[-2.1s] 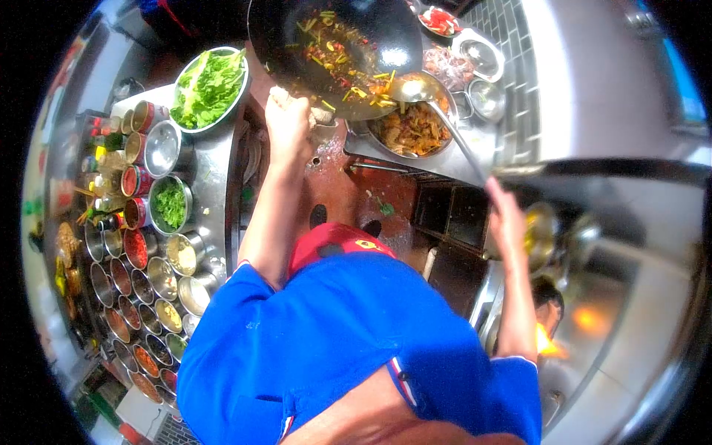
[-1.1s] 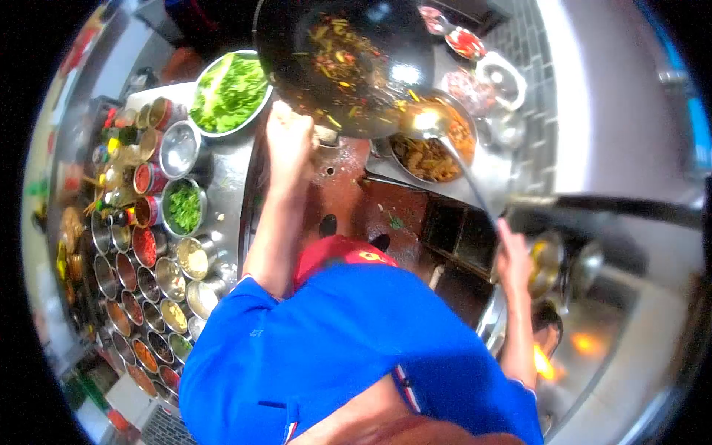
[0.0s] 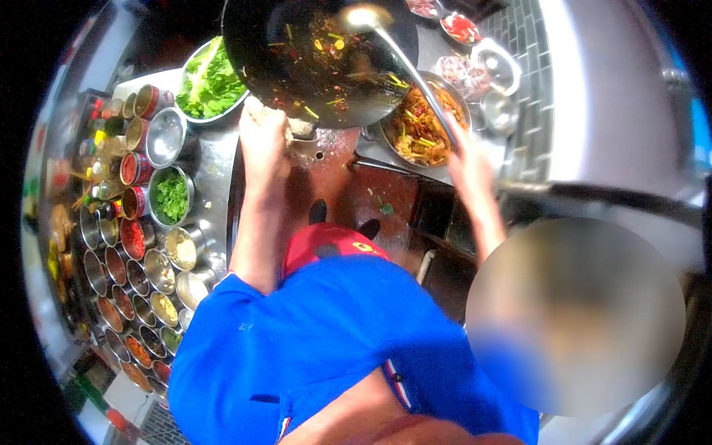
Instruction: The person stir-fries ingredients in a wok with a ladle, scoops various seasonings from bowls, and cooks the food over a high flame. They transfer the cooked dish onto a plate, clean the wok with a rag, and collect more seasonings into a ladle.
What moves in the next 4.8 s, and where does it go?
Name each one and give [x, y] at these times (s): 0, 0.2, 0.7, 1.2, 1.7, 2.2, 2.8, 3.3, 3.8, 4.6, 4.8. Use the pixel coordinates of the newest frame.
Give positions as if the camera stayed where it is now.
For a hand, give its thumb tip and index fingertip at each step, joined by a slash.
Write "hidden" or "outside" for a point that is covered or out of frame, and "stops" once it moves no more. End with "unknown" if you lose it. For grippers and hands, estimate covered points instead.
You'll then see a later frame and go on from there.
black wok: [320, 53] [317, 51] [314, 37] [385, 123] [487, 280] [525, 297] [532, 293] [528, 290] [528, 290] [535, 283] [536, 285]
long steel ladle: [412, 72] [390, 71] [476, 164] [501, 292] [519, 389] [517, 389] hidden hidden [532, 382] [540, 353] [542, 354]
beige rag: [293, 127] [292, 125] [285, 113] [344, 297] [469, 346] [527, 326] [508, 325] [470, 328] [479, 338] [522, 362] [521, 364]
left hand: [281, 109]/[274, 106] [278, 109]/[275, 97] [272, 98]/[264, 93] [331, 281]/[328, 271] [481, 338]/[483, 333] [536, 319]/[538, 317] [521, 321]/[524, 314] [482, 323]/[482, 317] [490, 334]/[491, 325] [527, 364]/[531, 350] [524, 370]/[530, 352]
right hand: [462, 156]/[452, 120] [437, 146]/[427, 110] [495, 262]/[502, 229] [448, 353]/[471, 332] [489, 396]/[498, 395] [510, 393]/[509, 393] [507, 401]/[512, 399] [523, 395]/[527, 390] [516, 398]/[519, 392] [470, 407]/[468, 407] [466, 403]/[468, 404]

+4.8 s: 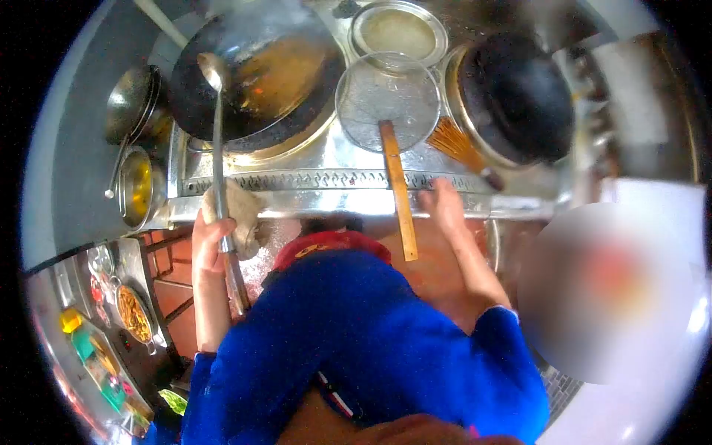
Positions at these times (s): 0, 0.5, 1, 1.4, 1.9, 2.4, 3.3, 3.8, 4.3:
black wok: [254, 72] [247, 73] [250, 68] [247, 72] [244, 77] [231, 89] [209, 92] [201, 82] [220, 79]
long steel ladle: [218, 156] [194, 176] [198, 179] [206, 183] [195, 213] [162, 214] [145, 213] [137, 195] [154, 165]
beige rag: [236, 214] [220, 225] [226, 221] [234, 216] [217, 240] [182, 238] [158, 239] [150, 231] [175, 192]
mesh strainer with wooden handle: [387, 106] [387, 106] [374, 101] [480, 44] [518, 99] stops
bamboo wok brush: [462, 150] [456, 144] [445, 163] [445, 163] [445, 163] [372, 81] [248, 55] [237, 77] [410, 130]
left hand: [229, 224]/[224, 183] [209, 234]/[203, 200] [213, 228]/[206, 200] [219, 224]/[217, 195] [214, 241]/[215, 218] [183, 248]/[185, 218] [158, 249]/[161, 222] [148, 244]/[151, 213] [163, 194]/[168, 176]
right hand: [430, 193]/[439, 183] [478, 183]/[484, 170] [409, 217]/[418, 203] [492, 189]/[500, 161] [461, 195]/[474, 172] [391, 162]/[389, 114] [259, 81]/[242, 64] [249, 93]/[230, 75] [407, 180]/[417, 147]

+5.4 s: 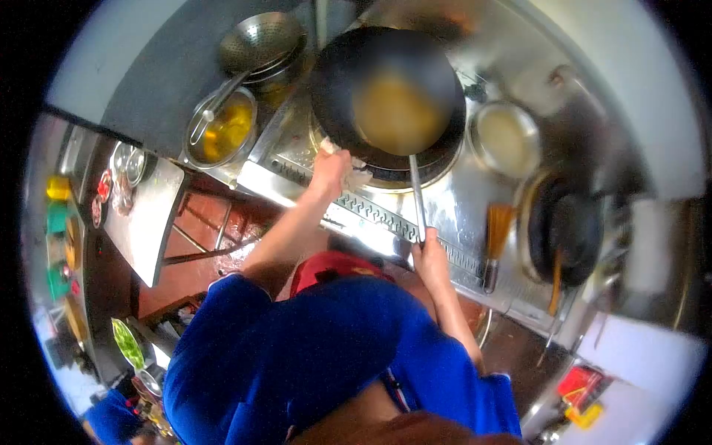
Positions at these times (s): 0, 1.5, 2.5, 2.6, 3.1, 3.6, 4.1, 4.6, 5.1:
black wok: [387, 98] [405, 107] [383, 96] stops
long steel ladle: [415, 178] [434, 147] [514, 202] [477, 196] [313, 173] [219, 166] [196, 175] [360, 131] [328, 178]
beige rag: [349, 172] [341, 171] [489, 117] [419, 145] [243, 308] [226, 309] [226, 317] [248, 342] [251, 395]
left hand: [346, 154]/[343, 147] [345, 151]/[346, 148] [478, 136]/[476, 126] [419, 163]/[415, 139] [240, 289]/[238, 293] [225, 297]/[226, 299] [218, 307]/[222, 304] [238, 338]/[239, 333] [239, 395]/[234, 387]
right hand: [417, 243]/[424, 236] [427, 220]/[433, 211] [437, 261]/[450, 261] [420, 258]/[430, 255] [332, 244]/[336, 229] [230, 203]/[236, 192] [212, 193]/[210, 192] [391, 165]/[399, 187] [324, 218]/[326, 216]

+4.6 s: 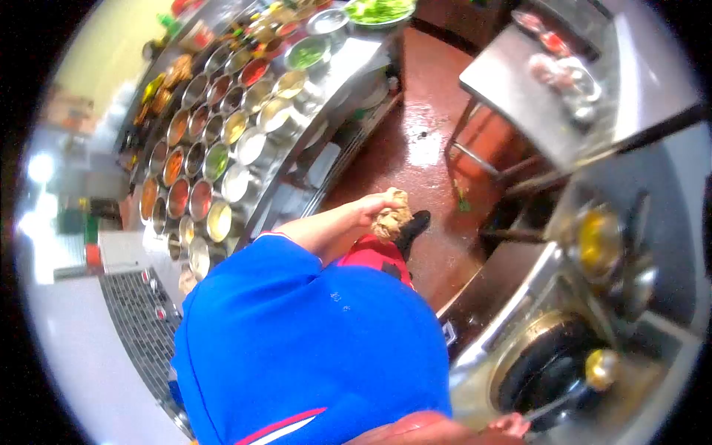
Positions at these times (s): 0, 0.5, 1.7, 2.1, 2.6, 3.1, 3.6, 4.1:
long steel ladle: [556, 403] [547, 399] [173, 168] [188, 157] [188, 154] [183, 167] [185, 177] [188, 170]
beige rag: [392, 215] [329, 210] [181, 186] [193, 169] [185, 165] [180, 182] [183, 192] [188, 182]
left hand: [400, 204]/[404, 205] [333, 195]/[342, 187] [175, 186]/[181, 180] [185, 170]/[192, 168] [182, 164]/[193, 158] [177, 181]/[187, 176] [182, 190]/[189, 183] [184, 182]/[194, 174]
right hand: [527, 416]/[511, 419] [518, 378]/[515, 372] [251, 97]/[253, 97] [260, 115]/[262, 117] [242, 103]/[242, 104] [243, 132]/[239, 136] [208, 126]/[209, 126] [199, 116]/[199, 116]

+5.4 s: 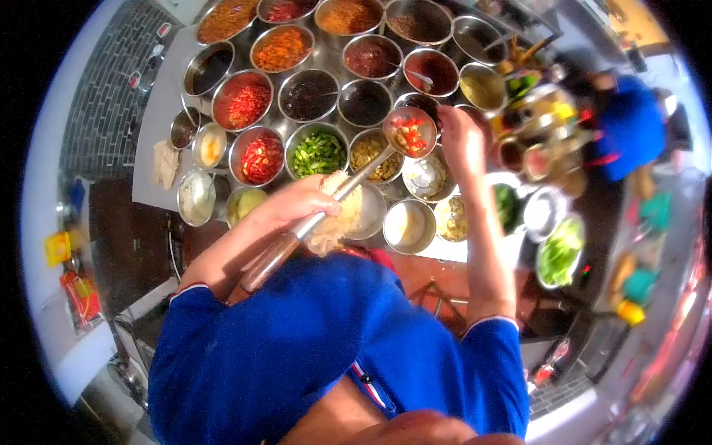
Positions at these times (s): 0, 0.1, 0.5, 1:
long steel ladle: [347, 187] [338, 182] [306, 102] [290, 96]
beige rag: [337, 214] [328, 207] [310, 123] [235, 87]
left hand: [339, 208]/[346, 197] [331, 198]/[338, 190] [322, 123]/[321, 117] [237, 71]/[242, 68]
right hand: [442, 121]/[440, 111] [442, 131]/[442, 125] [308, 180]/[305, 181] [291, 156]/[299, 154]

